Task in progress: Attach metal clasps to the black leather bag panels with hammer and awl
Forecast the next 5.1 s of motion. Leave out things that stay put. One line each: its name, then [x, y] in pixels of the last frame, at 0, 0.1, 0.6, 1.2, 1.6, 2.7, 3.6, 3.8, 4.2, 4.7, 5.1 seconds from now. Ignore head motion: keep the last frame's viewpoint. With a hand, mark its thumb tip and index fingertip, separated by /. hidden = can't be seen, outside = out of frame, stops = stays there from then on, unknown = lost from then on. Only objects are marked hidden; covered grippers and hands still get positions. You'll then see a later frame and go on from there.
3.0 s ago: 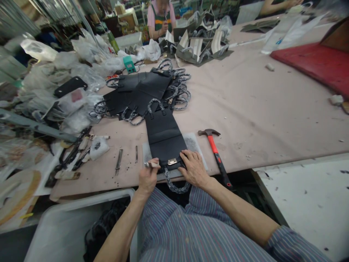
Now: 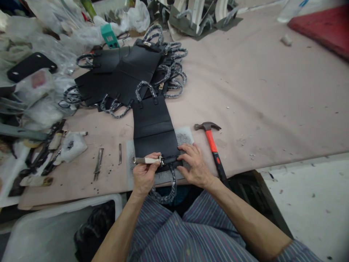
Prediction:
right hand: [180, 167]/[177, 161] [180, 167]/[176, 160] [178, 166]/[175, 160] [171, 151]/[179, 151] [173, 156]/[178, 151] [173, 152]/[179, 150] [178, 151]/[180, 150] [173, 152]/[179, 150] [173, 148]/[179, 149] [167, 149]/[177, 149] [183, 158]/[173, 157]

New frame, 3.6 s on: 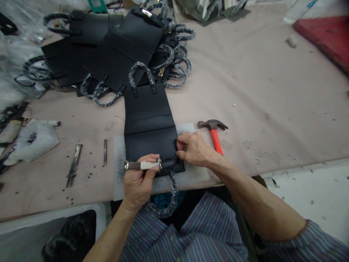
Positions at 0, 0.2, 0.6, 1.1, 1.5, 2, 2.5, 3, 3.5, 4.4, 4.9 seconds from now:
two-pronged metal punch with white tape: [142, 166] [142, 166] [142, 166] [141, 166] [142, 166] [142, 165] [145, 161] [158, 156] [154, 157] [155, 150] [159, 155]
left hand: [156, 165]/[157, 164] [156, 166]/[157, 163] [156, 165]/[157, 163] [156, 165]/[157, 163] [156, 166]/[157, 163] [155, 165]/[157, 163] [161, 163]/[160, 160] [172, 159]/[172, 156] [168, 159]/[168, 157] [170, 157]/[169, 153] [172, 160]/[171, 157]
right hand: [179, 152]/[182, 151] [173, 153]/[181, 151] [173, 149]/[181, 150] [166, 149]/[178, 150] [185, 161]/[174, 159] [185, 173]/[166, 159] [182, 167]/[179, 159] [188, 166]/[186, 161] [193, 166]/[189, 162] [196, 165]/[192, 162] [207, 165]/[202, 164]

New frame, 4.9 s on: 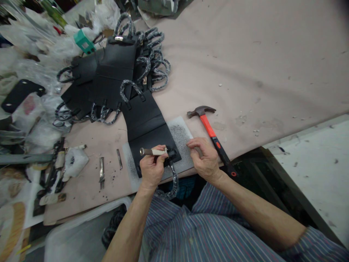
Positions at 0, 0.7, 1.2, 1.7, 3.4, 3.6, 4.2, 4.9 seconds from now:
red-handled claw hammer: [213, 136] [212, 136] [214, 123] hidden [217, 136] stops
two-pronged metal punch with white tape: [154, 151] [161, 152] [165, 151] [166, 149] [111, 145] [107, 166] [120, 168] [119, 176]
left hand: [165, 153]/[165, 151] [169, 154]/[169, 152] [168, 155]/[170, 152] [170, 154]/[171, 151] [119, 145]/[125, 143] [114, 163]/[119, 161] [121, 173]/[121, 175] [142, 170]/[148, 168]
right hand: [194, 149]/[189, 149] [210, 144]/[211, 138] [210, 137]/[215, 150] unknown

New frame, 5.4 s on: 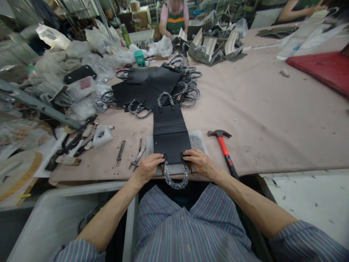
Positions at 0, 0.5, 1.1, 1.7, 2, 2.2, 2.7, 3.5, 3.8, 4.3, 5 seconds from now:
red-handled claw hammer: [226, 153] [226, 153] [226, 153] [226, 153] [226, 153] [226, 153] [226, 153] [226, 153] [224, 150] [223, 140] [234, 128]
flat metal chisel punch: [121, 152] [121, 152] [121, 150] [122, 142] [155, 144] [157, 149] [160, 153] [167, 150] [168, 149] stops
left hand: [157, 161]/[165, 161] [155, 162]/[158, 157] [124, 154]/[123, 154] [134, 145]/[130, 146] [165, 148]/[161, 145] [167, 151]/[165, 148] [169, 153]/[168, 151] [172, 153]/[173, 151] stops
right hand: [191, 159]/[182, 161] [189, 161]/[182, 149] [189, 159]/[184, 149] [190, 160]/[185, 149] [190, 159]/[184, 149] [190, 160]/[185, 148] [190, 159]/[184, 148] [192, 158]/[187, 148] [216, 152]/[218, 144] [220, 142]/[219, 148] [215, 138]/[218, 147]

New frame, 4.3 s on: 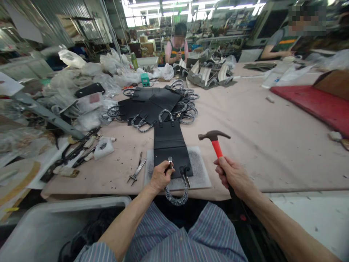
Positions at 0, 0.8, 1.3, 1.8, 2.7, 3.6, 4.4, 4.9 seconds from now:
red-handled claw hammer: [220, 157] [228, 147] [220, 161] [225, 172] stops
flat metal chisel punch: [171, 162] [171, 162] [170, 164] [169, 164] [163, 162] [167, 163] [174, 163] [174, 162]
right hand: [217, 158]/[217, 164] [212, 156]/[215, 164] [221, 163]/[223, 171] [184, 171]/[181, 162] [185, 171]/[182, 162] [184, 171]/[182, 162] [184, 171]/[182, 162] [224, 173]/[224, 172]

